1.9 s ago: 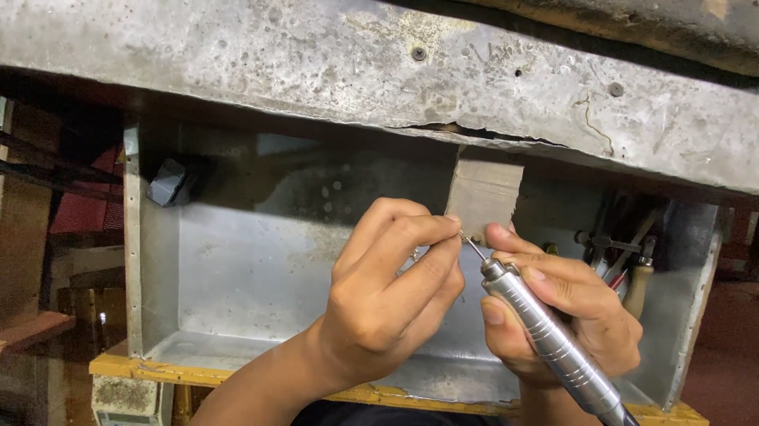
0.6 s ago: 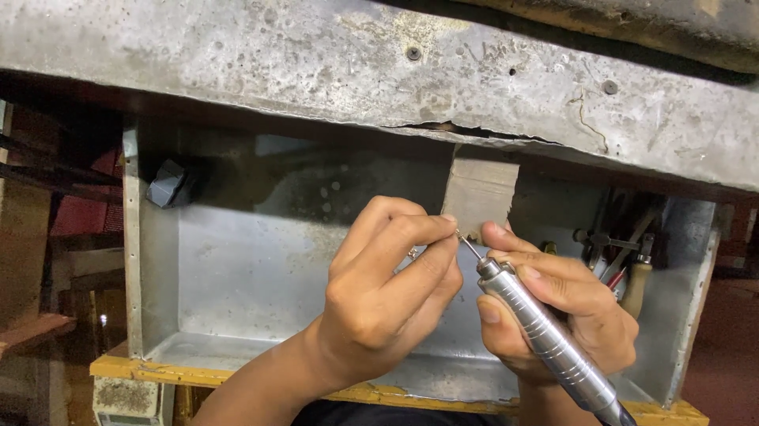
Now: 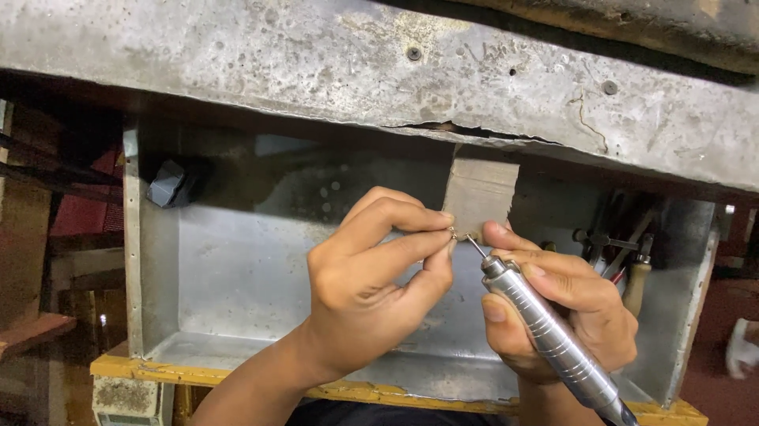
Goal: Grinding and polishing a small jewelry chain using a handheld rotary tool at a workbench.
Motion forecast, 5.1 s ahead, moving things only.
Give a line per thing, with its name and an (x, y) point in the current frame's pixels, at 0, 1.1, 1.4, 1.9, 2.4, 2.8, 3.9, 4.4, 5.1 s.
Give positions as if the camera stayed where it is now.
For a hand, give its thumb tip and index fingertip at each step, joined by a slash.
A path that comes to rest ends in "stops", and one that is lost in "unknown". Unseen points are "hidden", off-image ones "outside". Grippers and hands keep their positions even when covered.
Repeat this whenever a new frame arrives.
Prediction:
silver rotary tool handpiece: (547, 333) (547, 332) (544, 333) (543, 333) (543, 332) (545, 332) (563, 336) (563, 335) (591, 326)
small gold jewelry chain: (453, 233) (455, 233) (456, 232) (459, 232) (458, 232) (457, 232) (485, 297) (485, 297) (464, 287)
left hand: (451, 233)/(450, 244) (456, 237)/(454, 238) (455, 231)/(455, 238) (457, 231)/(457, 235) (457, 233)/(455, 243) (456, 233)/(455, 243) (464, 298)/(464, 305) (464, 306)/(474, 303) (459, 290)/(467, 294)
right hand: (487, 303)/(530, 276) (489, 306)/(531, 273) (486, 305)/(528, 275) (483, 304)/(525, 277) (480, 304)/(523, 277) (484, 303)/(528, 274) (501, 295)/(507, 284) (504, 294)/(505, 285) (548, 259)/(538, 242)

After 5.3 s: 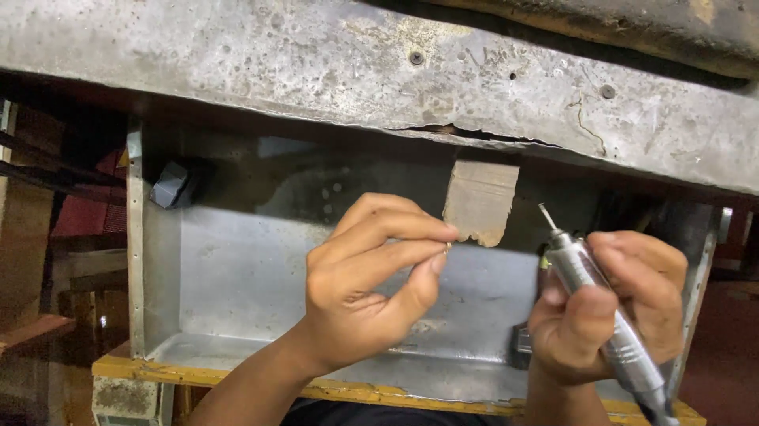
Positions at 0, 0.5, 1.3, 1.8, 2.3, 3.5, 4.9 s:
silver rotary tool handpiece: (605, 315) (604, 347) (516, 246) (494, 220) (494, 220) (494, 220) (594, 304)
small gold jewelry chain: (448, 246) (451, 237) (454, 246) (456, 252) (450, 256) (427, 264) (431, 254)
silver vernier caliper: hidden hidden outside outside outside (54, 61) (54, 61)
left hand: (440, 251)/(451, 255) (445, 243)/(452, 242) (446, 251)/(456, 250) (451, 259)/(459, 257) (443, 261)/(455, 260) (422, 266)/(426, 270) (426, 258)/(432, 264)
right hand: (603, 290)/(603, 256) (593, 343)/(596, 299) (487, 227)/(485, 229) outside outside (471, 304)/(448, 321) (635, 307)/(609, 299)

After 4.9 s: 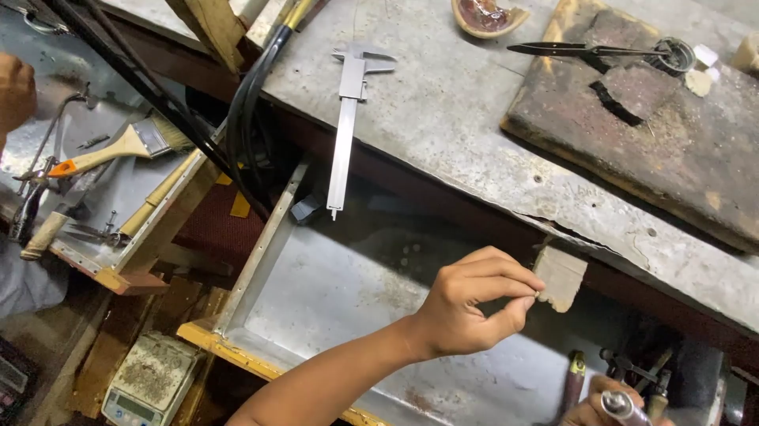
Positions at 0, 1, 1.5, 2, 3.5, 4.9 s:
silver rotary tool handpiece: (625, 411) (666, 356) (651, 367) (644, 367) (594, 377) (596, 375)
left hand: (532, 297)/(537, 301) (543, 287)/(545, 292) stops
right hand: (663, 422)/(639, 409) (738, 384)/(663, 352) (639, 379)/(646, 357) (610, 349)/(624, 333) (545, 344)/(583, 339) (546, 341)/(582, 340)

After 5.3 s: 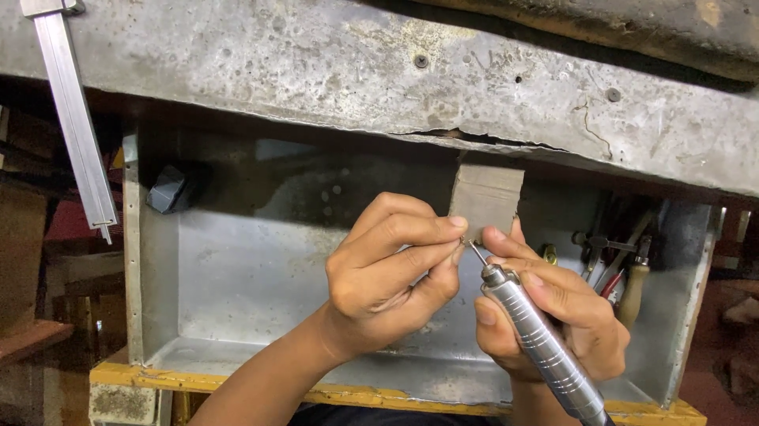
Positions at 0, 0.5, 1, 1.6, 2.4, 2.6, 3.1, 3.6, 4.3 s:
silver rotary tool handpiece: (541, 343) (537, 345) (538, 344) (584, 361) (576, 343) (559, 340) (570, 336) (571, 334) (581, 351)
small gold jewelry chain: (463, 240) (461, 240) (462, 240) (460, 244) (479, 300) (487, 328) (491, 308) (497, 309) (453, 278)
left hand: (460, 244)/(461, 241) (460, 244)/(461, 242) (461, 243)/(462, 243) (457, 241)/(462, 248) (475, 307)/(481, 310) (482, 324)/(486, 336) (484, 317)/(491, 312) (487, 317)/(490, 317) (452, 280)/(456, 293)
right hand: (480, 306)/(526, 289) (474, 305)/(522, 289) (473, 303)/(521, 288) (553, 336)/(581, 301) (517, 330)/(522, 314) (506, 320)/(492, 310) (522, 300)/(510, 303) (524, 306)/(507, 300) (529, 317)/(574, 301)

